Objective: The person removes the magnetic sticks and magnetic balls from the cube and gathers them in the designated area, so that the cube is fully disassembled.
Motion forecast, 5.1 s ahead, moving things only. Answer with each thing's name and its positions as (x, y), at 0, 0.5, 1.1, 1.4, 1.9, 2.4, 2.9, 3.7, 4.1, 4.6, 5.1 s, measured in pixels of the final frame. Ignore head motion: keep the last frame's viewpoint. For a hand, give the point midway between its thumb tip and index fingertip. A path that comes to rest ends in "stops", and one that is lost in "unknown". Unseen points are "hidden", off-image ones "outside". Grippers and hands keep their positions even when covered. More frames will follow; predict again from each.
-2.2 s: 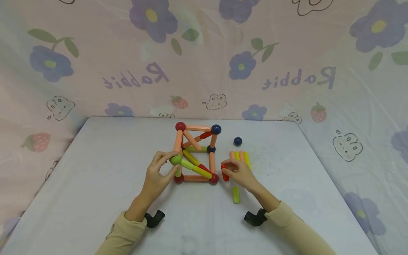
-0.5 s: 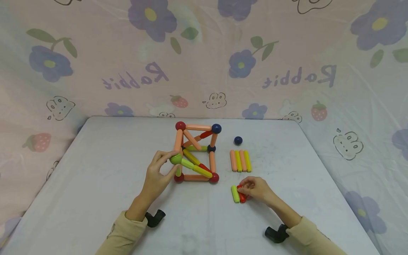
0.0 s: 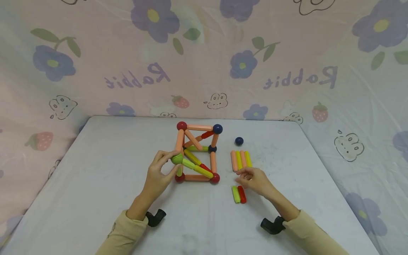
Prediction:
long pink magnetic stick: (193, 140) (193, 140) (193, 140) (192, 139) (192, 138) (191, 138) (194, 143) (216, 150) (229, 154) (244, 156) (253, 159)
right hand: (238, 179) (216, 160) (193, 141) (188, 135) (190, 134) (190, 135) (192, 141) (214, 145) (228, 148) (244, 150) (254, 152)

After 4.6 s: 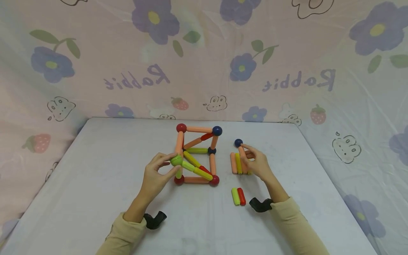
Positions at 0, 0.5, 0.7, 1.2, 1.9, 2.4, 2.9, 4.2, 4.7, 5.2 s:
long pink magnetic stick: (244, 158) (253, 161) stops
green magnetic ball: (177, 161) (176, 161) (177, 161) (177, 161) (177, 160) (176, 160) (176, 160) (176, 161) (177, 165) (181, 169)
long pink magnetic stick: (180, 142) (180, 142) (180, 142) (180, 142) (180, 142) (180, 142) (180, 142) (179, 143) (176, 147) (176, 150)
left hand: (180, 163) (180, 163) (180, 163) (180, 162) (181, 163) (173, 150) (172, 134) (179, 127) (173, 130) (170, 132)
right hand: (244, 152) (253, 154) (255, 155) (254, 157) (254, 158) (247, 156) (212, 160) (177, 163) (177, 167) (181, 170)

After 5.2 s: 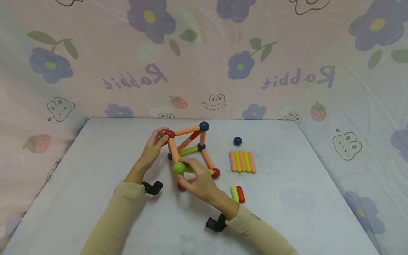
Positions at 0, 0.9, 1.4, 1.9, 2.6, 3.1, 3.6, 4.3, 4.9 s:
green magnetic ball: (179, 168) (193, 168) (201, 167) (209, 160) (211, 159) (213, 158) (214, 157) (226, 153) (243, 141)
long pink magnetic stick: (174, 149) (178, 155) (182, 158) (189, 158) stops
long green magnetic stick: hidden hidden (199, 178) (207, 171) (208, 167) stops
left hand: (169, 132) (164, 142) (164, 150) (172, 155) (174, 157) stops
right hand: (179, 169) (193, 169) (201, 168) (209, 160) (206, 159) (208, 157) (210, 156) (222, 155) (243, 141)

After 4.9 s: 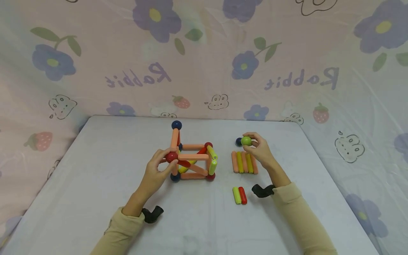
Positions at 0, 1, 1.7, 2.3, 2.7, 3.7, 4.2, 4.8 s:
right hand: (246, 142) (251, 142) (251, 141) (255, 140) (237, 147) (182, 160) (182, 159) (186, 157)

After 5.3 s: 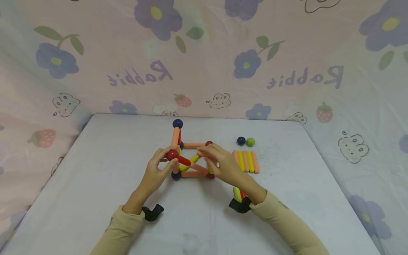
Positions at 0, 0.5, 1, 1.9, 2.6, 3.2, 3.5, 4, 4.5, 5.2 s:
long pink magnetic stick: (210, 159) (230, 163) (248, 161) (261, 162) stops
right hand: (202, 155) (224, 162) (244, 156) (261, 153) (263, 155) (236, 165) (215, 169) (211, 172) (212, 171) (215, 169)

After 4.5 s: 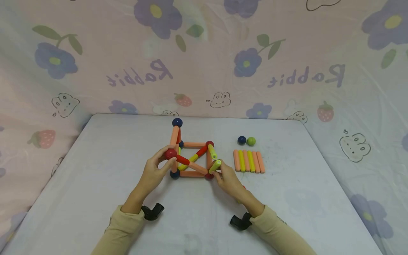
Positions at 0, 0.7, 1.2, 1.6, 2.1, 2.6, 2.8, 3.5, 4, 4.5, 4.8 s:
long green magnetic stick: (215, 166) (218, 165) (225, 163) (241, 161) (259, 157) (267, 159) (268, 161) (266, 163) (265, 160) (266, 163) (266, 163)
right hand: (213, 171) (216, 169) (223, 166) (240, 164) (260, 159) (269, 162) (271, 163) (269, 164) (266, 161) (234, 160) (218, 158)

